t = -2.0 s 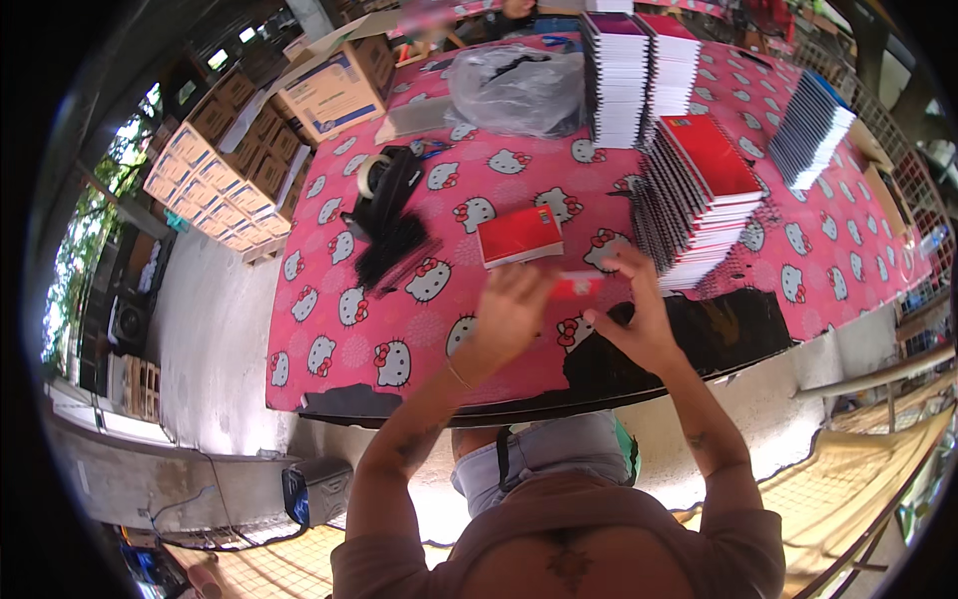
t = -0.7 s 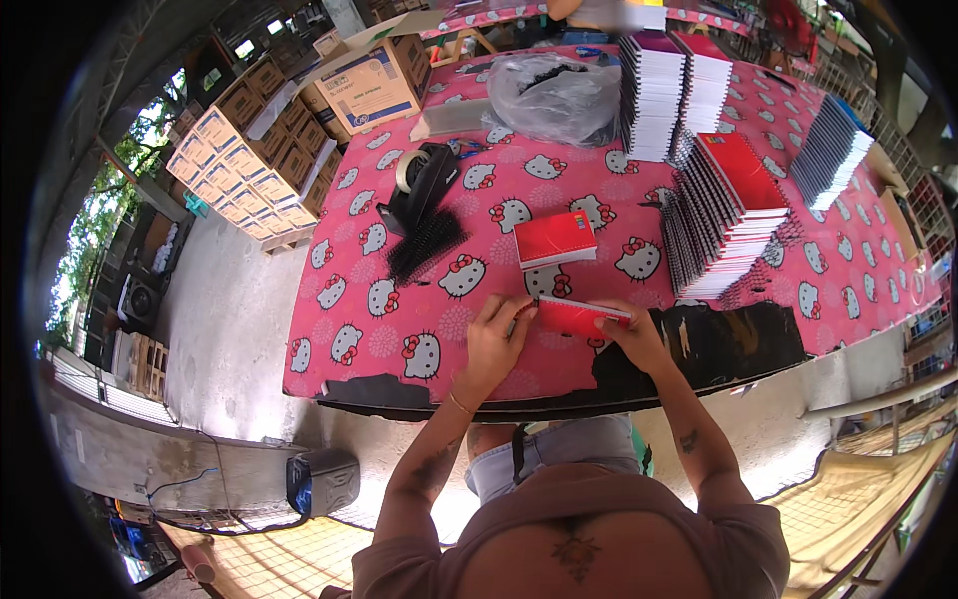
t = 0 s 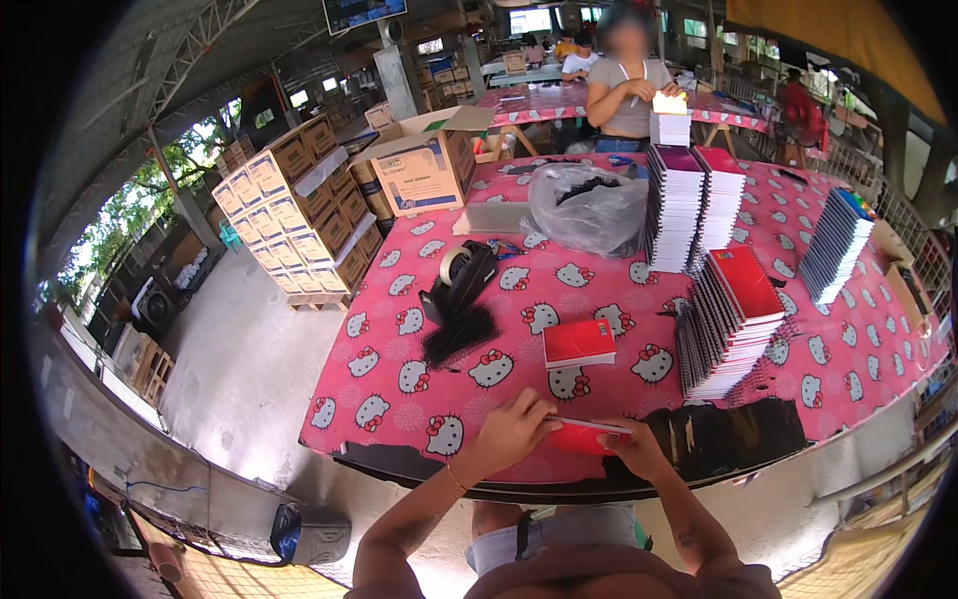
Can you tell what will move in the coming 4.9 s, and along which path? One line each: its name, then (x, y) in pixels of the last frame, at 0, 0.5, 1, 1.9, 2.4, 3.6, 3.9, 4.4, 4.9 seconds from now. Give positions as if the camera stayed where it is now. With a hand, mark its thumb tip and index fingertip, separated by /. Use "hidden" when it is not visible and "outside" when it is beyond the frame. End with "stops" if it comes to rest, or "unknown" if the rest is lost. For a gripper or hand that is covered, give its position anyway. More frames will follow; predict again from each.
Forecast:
red notebook: (584, 436) (600, 433) (587, 431) (591, 438) (597, 446) (747, 281) stops
red notebook: (578, 340) (578, 340) (578, 340) (578, 340) (578, 340) (578, 340) (577, 338) (605, 421) (600, 422)
black spiral coil: (528, 406) (530, 414) (557, 409) (597, 435) (599, 439) hidden hidden hidden hidden
left hand: (556, 428)/(549, 401) (585, 451)/(565, 401) (593, 480)/(579, 425) (604, 453)/(601, 418) (598, 444)/(596, 434) (674, 303)/(687, 288) (559, 367)/(574, 348) (484, 336)/(476, 322) (489, 367)/(491, 352)
right hand: (600, 436)/(594, 422) (602, 432)/(598, 415) (597, 442)/(590, 424) (589, 453)/(586, 434) (619, 444)/(617, 437) (790, 334)/(810, 299) (717, 414)/(723, 395) (621, 424)/(632, 402) (607, 427)/(603, 410)

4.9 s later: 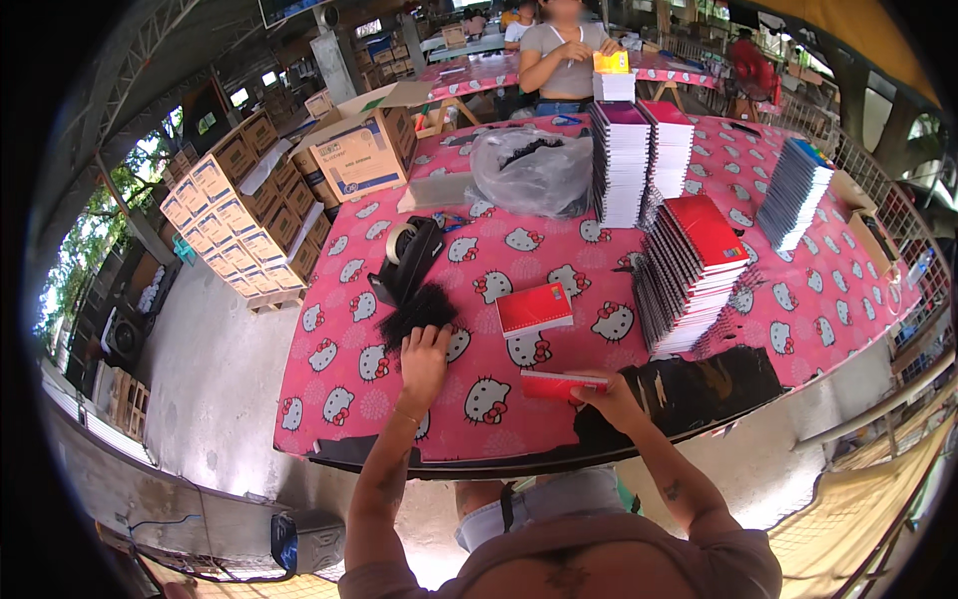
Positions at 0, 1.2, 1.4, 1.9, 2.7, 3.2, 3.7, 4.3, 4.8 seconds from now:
red notebook: (564, 386) (564, 388) (563, 395) (562, 394) (572, 396) (564, 406) (560, 410) (544, 417) (570, 409)
black spiral coil: (425, 332) (463, 383) (460, 389) (465, 371) (507, 362) (525, 381) (522, 398) (532, 406) (565, 403)
left hand: (445, 342)/(445, 327) (514, 382)/(510, 367) (519, 397)/(520, 379) (532, 384)/(527, 357) (553, 418)/(526, 371) (557, 424)/(525, 374) (570, 435)/(546, 389) (579, 448)/(570, 408) (572, 411)/(568, 400)
right hand: (573, 390)/(566, 373) (574, 392)/(566, 378) (575, 397)/(566, 382) (571, 400)/(565, 382) (574, 398)/(567, 378) (561, 408)/(553, 388) (561, 416)/(551, 398) (559, 420)/(551, 405) (585, 416)/(578, 401)

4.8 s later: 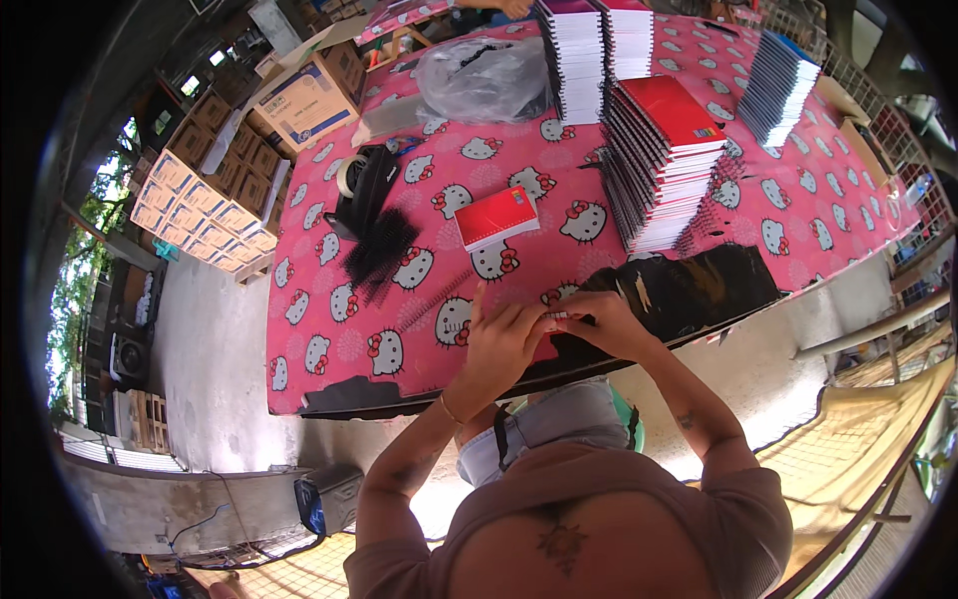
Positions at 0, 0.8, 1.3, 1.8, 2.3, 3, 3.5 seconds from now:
red notebook: (545, 322) (550, 332) (694, 168) (680, 90) (672, 107) stops
red notebook: (495, 216) (495, 216) (495, 216) (495, 216) (500, 213) (559, 283) (547, 289)
black spiral coil: (434, 302) (434, 302) hidden hidden hidden (432, 304) (455, 308)
left hand: (548, 324)/(542, 312) (551, 337)/(539, 320) (681, 180)/(662, 159) (661, 74)/(662, 46) (527, 190)/(524, 176) (484, 287)/(474, 265) (488, 298)/(486, 288)
right hand: (563, 328)/(554, 312) (567, 325)/(568, 320) (659, 259)/(746, 148) (709, 104)/(703, 74) (715, 88)/(708, 71) (571, 291)/(572, 268) (561, 289)/(552, 274)

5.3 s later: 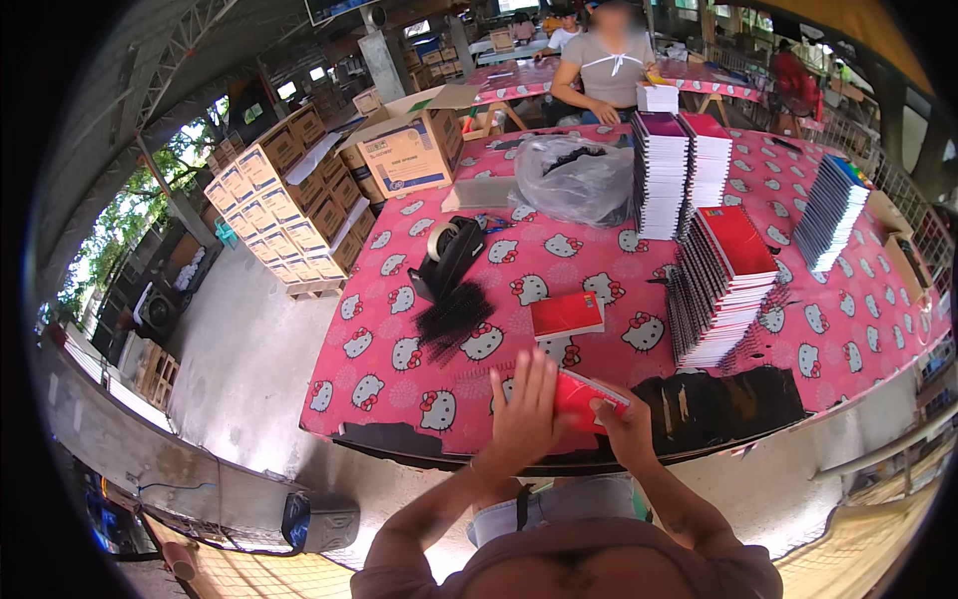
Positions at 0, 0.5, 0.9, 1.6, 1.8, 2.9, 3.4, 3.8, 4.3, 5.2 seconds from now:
red notebook: (587, 403) (587, 410) (572, 415) (556, 416) (562, 416) (569, 412) (580, 412) (564, 418) (581, 422) (739, 236)
black spiral coil: hidden (535, 373) (529, 394) (520, 389) (523, 392) (552, 396) (559, 398) (555, 404) (564, 412) hidden
left hand: (578, 418)/(547, 369) (586, 432)/(549, 380) (558, 412)/(549, 381) (583, 467)/(560, 414) (583, 434)/(551, 378) (599, 443)/(572, 385) (600, 437)/(590, 396) (599, 436)/(598, 401) (594, 425)/(592, 413) (710, 251)/(732, 241)
right hand: (593, 406)/(590, 390) (587, 413)/(584, 398) (578, 421)/(574, 402) (571, 418)/(568, 399) (565, 424)/(558, 407) (573, 430)/(567, 412) (584, 422)/(580, 407) (578, 430)/(577, 415) (610, 416)/(608, 409) (759, 272)/(769, 244)

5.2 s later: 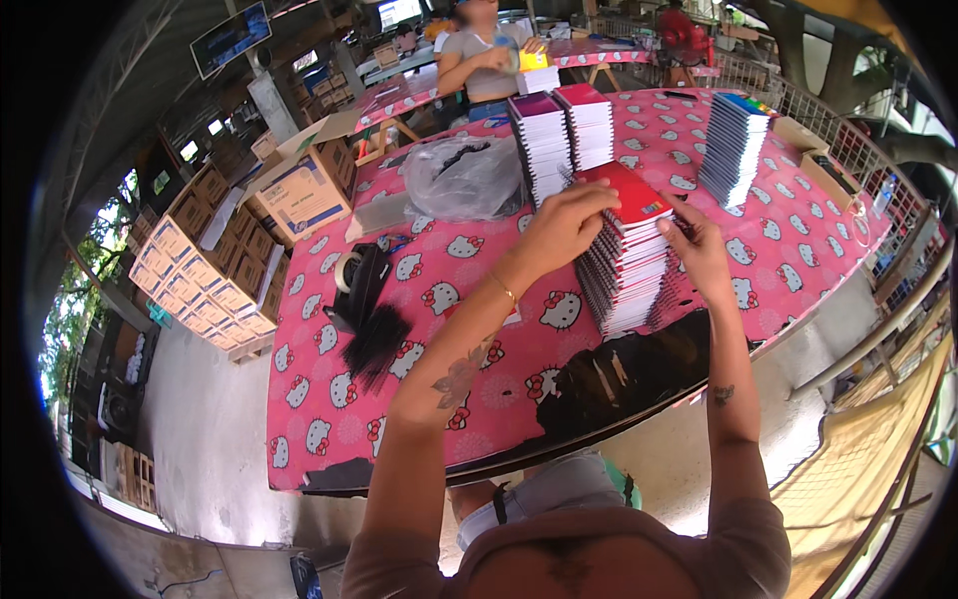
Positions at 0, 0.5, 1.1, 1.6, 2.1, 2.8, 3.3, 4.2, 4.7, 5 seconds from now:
red notebook: (482, 310) (476, 312) (521, 389) (517, 394) (519, 392) (526, 403) (527, 393) (525, 412) (516, 414) (522, 407)
black spiral coil: hidden hidden (381, 351) (384, 364) (435, 404) (445, 404) (457, 388) (456, 402) (461, 395) (479, 388)
left hand: (598, 217)/(617, 201) (474, 343)/(480, 324) (397, 343)/(391, 343) (408, 354)/(402, 349) (468, 401)/(466, 387) (488, 405)/(485, 395) (510, 416)/(490, 393) (501, 410)/(497, 398) (506, 407)/(469, 364) (523, 414)/(487, 366)
right hand: (656, 224)/(662, 194) (643, 350)/(644, 321) (535, 389)/(532, 374) (532, 398)/(524, 383) (538, 397)/(523, 380) (545, 403)/(531, 390) (540, 395)/(533, 379) (542, 409)/(529, 395) (524, 410)/(514, 397) (526, 406)/(518, 393)

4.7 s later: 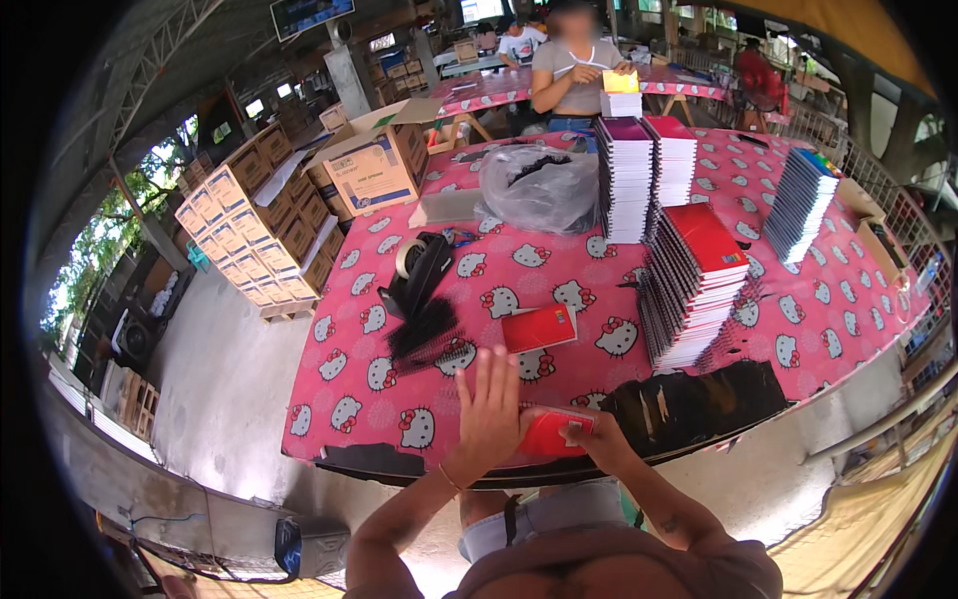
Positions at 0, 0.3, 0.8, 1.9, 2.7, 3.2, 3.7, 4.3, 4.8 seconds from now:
red notebook: (554, 433) (561, 427) (576, 424) (578, 432) (713, 242) (707, 236) stops
red notebook: (537, 326) (537, 326) (537, 326) (537, 326) (537, 326) (542, 329) (584, 405) (573, 405) (571, 405)
black spiral coil: (506, 404) (525, 401) (550, 415) (568, 420) hidden hidden hidden hidden hidden
left hand: (548, 424)/(520, 376) (562, 434)/(538, 381) (586, 455)/(567, 403) (582, 431)/(579, 419) (696, 214)/(701, 181) (551, 331)/(550, 316) (545, 376)/(545, 358) (501, 390)/(500, 380) (515, 401)/(510, 404)
right hand: (563, 430)/(556, 415) (567, 426)/(561, 412) (575, 437)/(565, 417) (599, 428)/(594, 419) (730, 246)/(728, 207) (824, 255)/(816, 230) (594, 408)/(607, 383) (584, 411)/(578, 393) (581, 409)/(575, 394)

